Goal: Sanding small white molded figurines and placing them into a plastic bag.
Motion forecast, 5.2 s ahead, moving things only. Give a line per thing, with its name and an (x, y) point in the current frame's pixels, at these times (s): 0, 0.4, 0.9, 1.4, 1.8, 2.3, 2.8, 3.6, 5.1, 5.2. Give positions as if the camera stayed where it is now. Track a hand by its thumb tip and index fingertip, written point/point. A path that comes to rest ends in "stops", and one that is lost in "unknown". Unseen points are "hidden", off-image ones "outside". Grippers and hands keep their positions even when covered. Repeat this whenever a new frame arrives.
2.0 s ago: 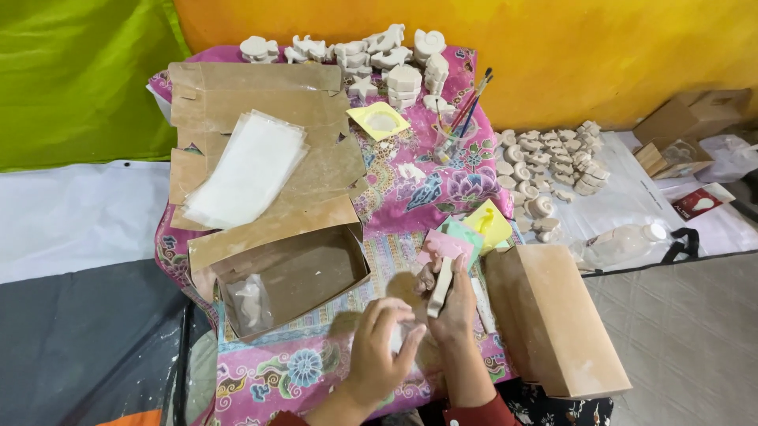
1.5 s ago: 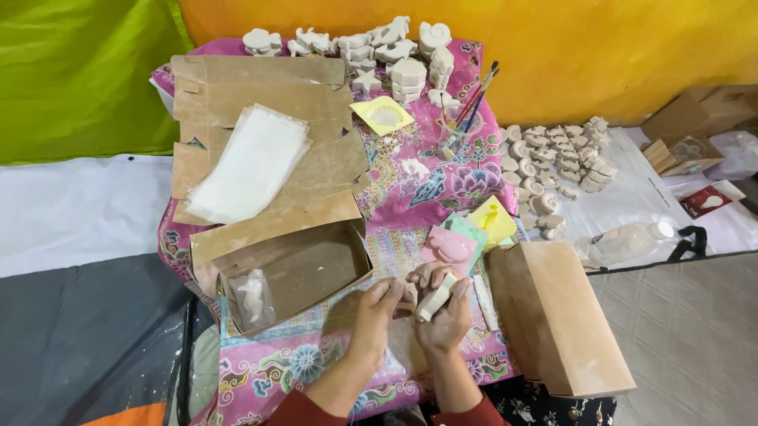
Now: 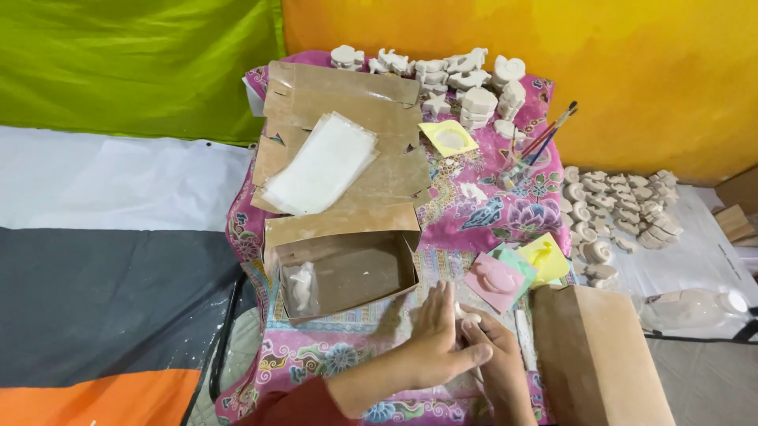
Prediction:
small white molded figurine: (465, 319) (475, 331) (469, 321) (475, 319) (481, 322) (495, 319) (481, 324) (541, 327) hidden hidden
clear plastic bag: hidden (321, 165) (320, 166) (328, 122) (414, 239) (453, 317) (448, 311) (476, 322) (463, 298) (462, 297)
left hand: (488, 345)/(448, 285) (314, 174)/(298, 159) (277, 185)/(269, 181) (281, 116)/(281, 116) (417, 241)/(421, 241) (426, 278)/(435, 276) (436, 316)/(426, 298) (437, 298)/(439, 289) (456, 309)/(459, 273) (454, 303)/(464, 267)
right hand: (463, 325)/(453, 307) (478, 327)/(466, 318) (469, 324)/(463, 312) (473, 321)/(470, 306) (451, 327)/(457, 298) (471, 331)/(478, 305) (455, 325)/(463, 304) (515, 330)/(542, 304) (481, 293)/(481, 280) (484, 310)/(496, 271)

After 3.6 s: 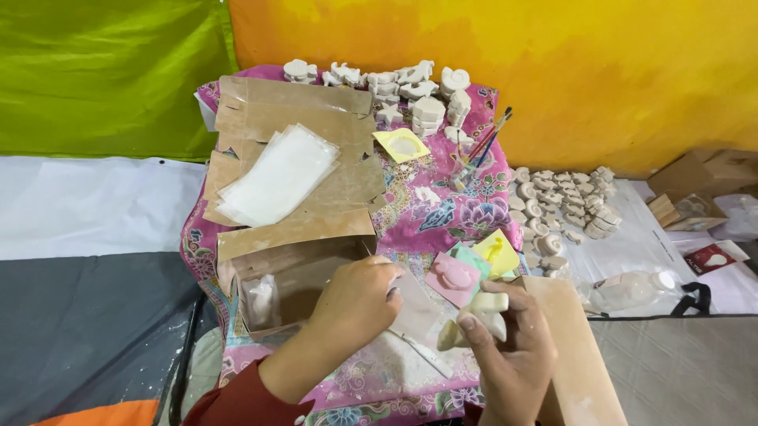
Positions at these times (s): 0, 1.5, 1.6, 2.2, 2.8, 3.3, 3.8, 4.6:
small white molded figurine: (483, 310) hidden hidden (423, 314) (411, 314) (412, 326) (373, 297) (348, 291)
clear plastic bag: (429, 312) (416, 291) (416, 291) (444, 308) (452, 321) (451, 342) (400, 304) (385, 303)
left hand: (393, 294)/(395, 285) (410, 302)/(413, 269) (407, 296)/(417, 262) (402, 313)/(381, 265) (388, 327)/(389, 327) (393, 325)/(392, 337) (362, 306)/(361, 309) (338, 299)/(336, 299)
right hand: (460, 315)/(484, 289) (432, 285)/(431, 272) (436, 301)/(445, 263) (427, 309)/(434, 299) (426, 324)/(432, 319) (431, 342)/(461, 326) (401, 339)/(418, 304) (467, 313)/(465, 302)

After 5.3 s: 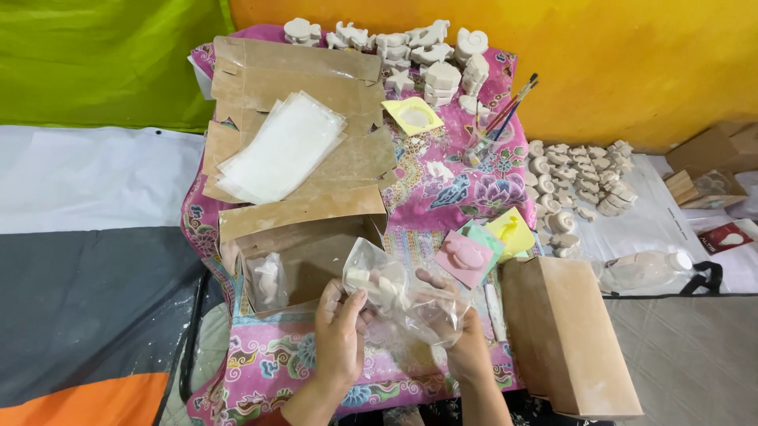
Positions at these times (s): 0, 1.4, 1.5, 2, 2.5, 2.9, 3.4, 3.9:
left hand: (363, 292)/(362, 286) (387, 287)/(367, 264) (381, 284)/(369, 263) (378, 290)/(368, 268) (370, 295)/(373, 279) (365, 291)/(361, 268) (353, 276)/(371, 278) (373, 300)/(369, 271)
right hand: (424, 307)/(416, 294) (404, 305)/(407, 292) (405, 308)/(405, 295) (422, 321)/(410, 319) (426, 335)/(398, 319) (417, 324)/(400, 300) (419, 329)/(397, 303) (416, 340)/(386, 325)

